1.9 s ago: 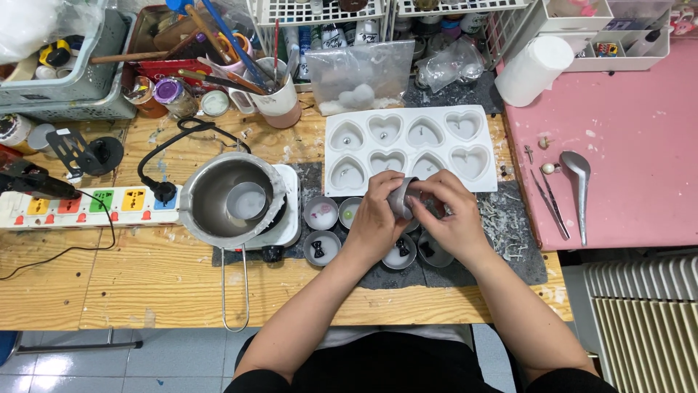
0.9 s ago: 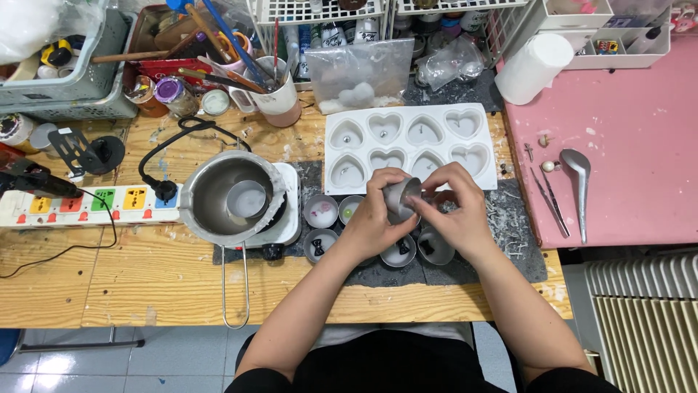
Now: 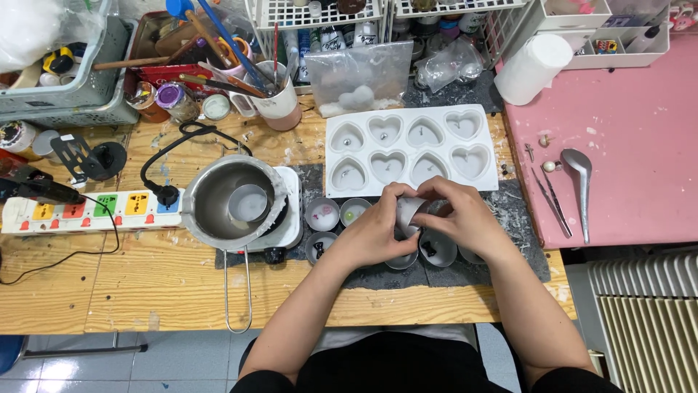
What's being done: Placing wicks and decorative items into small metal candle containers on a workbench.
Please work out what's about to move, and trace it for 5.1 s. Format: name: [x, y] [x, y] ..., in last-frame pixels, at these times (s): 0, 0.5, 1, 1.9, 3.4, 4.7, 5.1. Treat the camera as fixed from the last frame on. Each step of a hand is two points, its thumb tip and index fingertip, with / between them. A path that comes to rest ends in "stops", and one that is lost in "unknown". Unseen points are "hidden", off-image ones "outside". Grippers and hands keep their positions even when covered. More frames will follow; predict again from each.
small round metal candle tin with yellow charm: [409, 213] [407, 213] [401, 201] [405, 202] [414, 199] [450, 192] [445, 207]
left hand: [417, 240]/[407, 190] [412, 239]/[407, 192] [408, 226]/[402, 176] [410, 234]/[407, 178] [417, 226]/[414, 174] [389, 212]/[393, 193] [390, 209]/[390, 197]
right hand: [416, 220]/[419, 195] [414, 216]/[415, 197] [431, 202]/[429, 191] [403, 222]/[399, 207] [500, 160]/[501, 154] [460, 185]/[458, 175] [450, 197]/[452, 193]

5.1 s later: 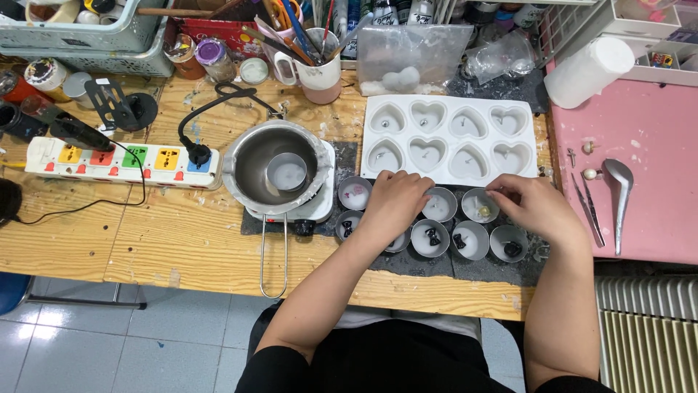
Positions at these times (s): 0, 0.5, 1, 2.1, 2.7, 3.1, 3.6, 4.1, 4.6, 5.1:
small round metal candle tin: [396, 198] [396, 198] [396, 198] [425, 186] [454, 182] [447, 177] [422, 176] [414, 187] [418, 198] [415, 192]
small green charm: hidden hidden hidden hidden hidden hidden [540, 146] [548, 157] [555, 167] [555, 167]
left hand: [427, 200]/[429, 187] [402, 185]/[404, 170] [402, 227]/[383, 182] [422, 204]/[417, 156] [459, 205]/[456, 154] [450, 201]/[447, 152] [434, 199]/[419, 151] [418, 208]/[414, 164] [434, 214]/[436, 189] [441, 249]/[440, 228]
right hand: [491, 196]/[491, 191] [459, 196]/[460, 187] [407, 199]/[412, 192] [437, 185]/[445, 181] [455, 175]/[453, 165] [447, 173]/[457, 162] [536, 153]/[547, 143] [546, 183]/[551, 173] [515, 218]/[516, 208] [467, 246]/[470, 232]

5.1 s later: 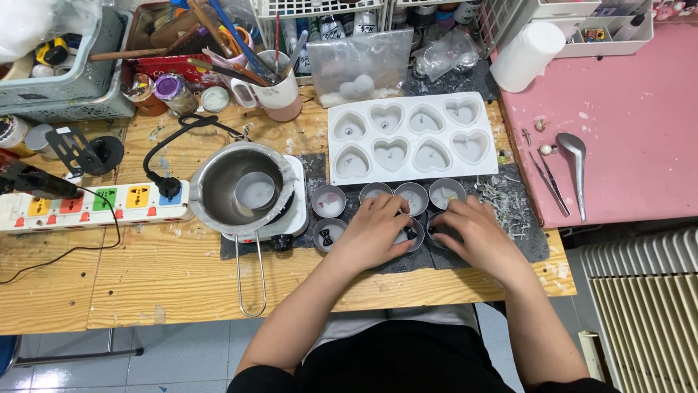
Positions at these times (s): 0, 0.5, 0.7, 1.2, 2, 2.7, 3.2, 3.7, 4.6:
black bow charm: hidden hidden hidden hidden [443, 235] hidden hidden [494, 179] [511, 157]
left hand: [410, 247]/[407, 226] [414, 248]/[409, 226] [413, 248]/[409, 227] [439, 258]/[424, 206] [443, 254]/[437, 211] [440, 254]/[434, 211] [441, 254]/[431, 212] [416, 219]/[406, 203] [404, 240]/[392, 230]
right hand: [435, 240]/[436, 226] [436, 242]/[439, 230] [435, 242]/[438, 230] [438, 241]/[436, 227] [444, 247]/[444, 233] [452, 243]/[447, 235] [452, 243]/[449, 234] [498, 191]/[491, 176] [432, 229]/[431, 214]

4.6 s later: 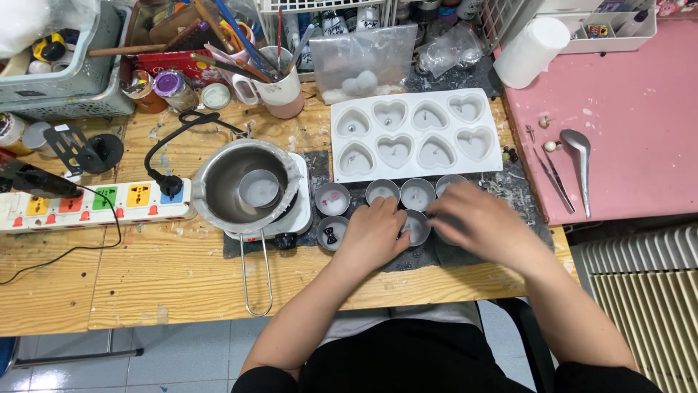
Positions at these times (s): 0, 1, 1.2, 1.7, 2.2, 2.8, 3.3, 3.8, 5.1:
black bow charm: hidden hidden [417, 243] [524, 161] [519, 167] [519, 167] [519, 167] hidden hidden
black flower charm: [491, 227] [491, 227] [491, 227] [491, 227] [491, 227] hidden hidden [523, 158] [516, 159]
left hand: [407, 236]/[395, 226] [408, 253]/[396, 235] [409, 252]/[397, 232] [440, 255]/[440, 211] [460, 255]/[468, 203] [488, 245]/[485, 202] [487, 243]/[484, 201] [445, 189]/[440, 164] [449, 210]/[447, 176]
right hand: [435, 225]/[434, 209] [418, 254]/[418, 241] [421, 253]/[423, 242] [529, 162]/[533, 156] [494, 230]/[498, 215] [492, 237]/[494, 216] [498, 231]/[502, 214] [528, 162]/[530, 150] [458, 196]/[459, 188]

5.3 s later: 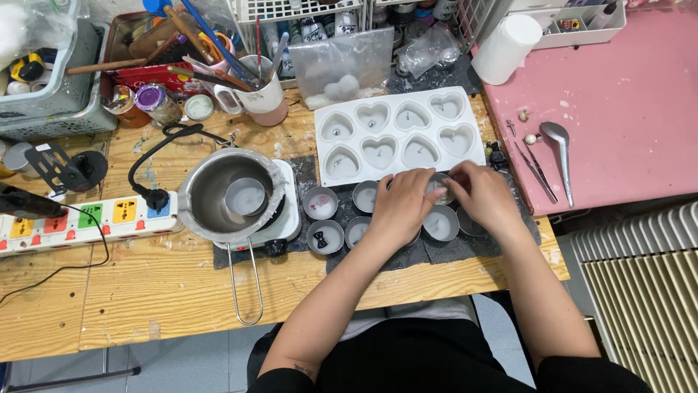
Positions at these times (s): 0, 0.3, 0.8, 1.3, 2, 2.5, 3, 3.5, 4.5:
small round metal candle tin with yellow charm: [440, 188] [445, 179] [426, 188] [412, 179] [407, 185] [404, 175] [408, 179] [409, 179] [405, 174]
metal tweezers: [537, 172] [537, 172] [528, 155] [461, 193] [430, 198] [440, 191] [433, 180] [450, 187] [464, 190]
left hand: [442, 194]/[430, 169] [423, 170]/[416, 148] [406, 159]/[433, 172] [388, 155]/[414, 162] [384, 159]/[409, 164] [377, 155]/[404, 159] [385, 160]/[408, 163] [386, 157]/[410, 165] [381, 155]/[405, 162]
right hand: [448, 183]/[457, 172] [458, 171]/[462, 168] [526, 163]/[538, 160] [456, 205]/[456, 184] [431, 208]/[430, 193] [442, 205]/[447, 186] [436, 197]/[441, 179] [451, 196]/[454, 182] [456, 205]/[461, 188]

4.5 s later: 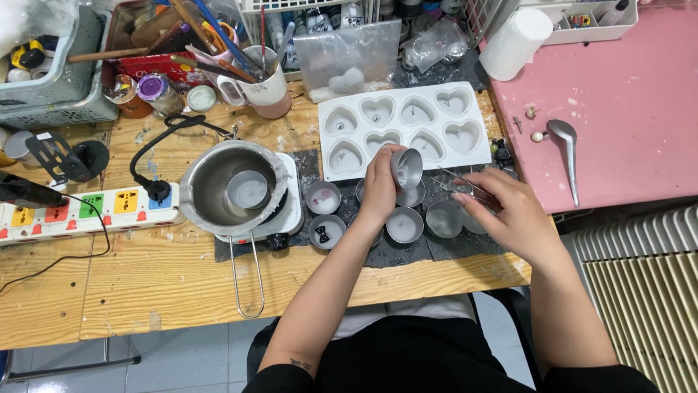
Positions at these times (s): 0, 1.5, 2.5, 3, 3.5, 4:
small round metal candle tin with yellow charm: [407, 168] [449, 171] [439, 186] stops
metal tweezers: [467, 184] [473, 154] [458, 174] [459, 177] [386, 226] [387, 221]
left hand: [384, 149]/[407, 157] [420, 159]/[429, 152] [420, 203]/[431, 168] [364, 226]/[360, 199] [363, 251]/[348, 210] [364, 255]/[352, 218]
right hand: [458, 200]/[463, 182] [465, 164]/[469, 164] [458, 184]/[460, 179] [450, 185]/[453, 177] [379, 236]/[377, 221] [386, 231]/[383, 214]

